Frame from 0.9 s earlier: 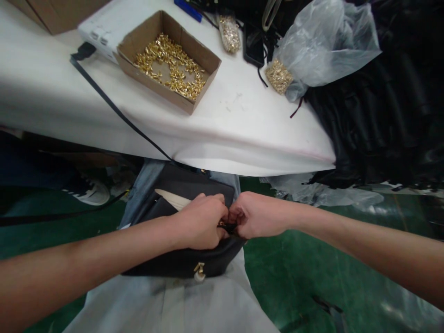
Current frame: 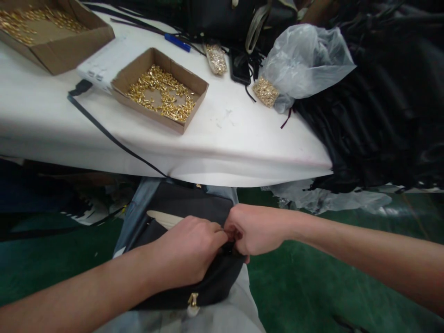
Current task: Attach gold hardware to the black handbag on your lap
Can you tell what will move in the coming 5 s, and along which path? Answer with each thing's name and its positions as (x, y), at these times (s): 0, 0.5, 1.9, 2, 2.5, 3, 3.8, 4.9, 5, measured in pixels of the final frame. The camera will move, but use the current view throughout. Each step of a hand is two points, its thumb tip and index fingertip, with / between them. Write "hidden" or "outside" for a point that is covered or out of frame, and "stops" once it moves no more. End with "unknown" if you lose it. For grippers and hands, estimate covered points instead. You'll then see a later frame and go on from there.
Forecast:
black handbag: (182, 245) (183, 244) (184, 250) (186, 251) (188, 263) (193, 257) (192, 249) stops
left hand: (212, 250)/(224, 251) (214, 249)/(224, 248) (232, 252)/(221, 261) (235, 256)/(223, 265) (239, 276)/(233, 287) (244, 286)/(233, 288) (233, 255)/(242, 258) (228, 249)/(232, 252) (228, 249)/(232, 253)
right hand: (248, 250)/(245, 254) (243, 254)/(244, 256) (248, 252)/(244, 255) (248, 253)/(243, 256) (253, 274)/(249, 275) (254, 276)/(251, 275) (253, 262)/(246, 264) (249, 255)/(247, 258) (249, 254)/(247, 258)

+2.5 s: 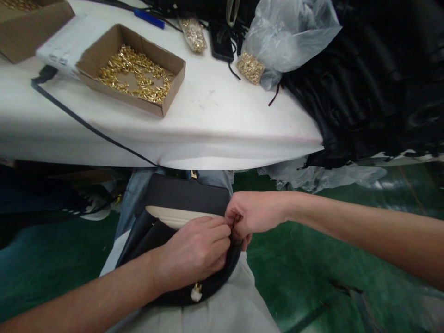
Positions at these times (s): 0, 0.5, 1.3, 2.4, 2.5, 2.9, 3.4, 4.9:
black handbag: (180, 239) (185, 233) (184, 227) stops
left hand: (229, 245)/(224, 256) (233, 253)/(225, 256) (223, 229)/(232, 230) (220, 225)/(223, 227) (219, 225)/(224, 228) (223, 226)/(222, 229) stops
right hand: (241, 242)/(238, 243) (242, 243)/(239, 244) (242, 232)/(236, 235) (239, 227)/(238, 231) (239, 227)/(238, 230) (239, 226)/(239, 228) (239, 225)/(238, 227) (239, 226)/(232, 229)

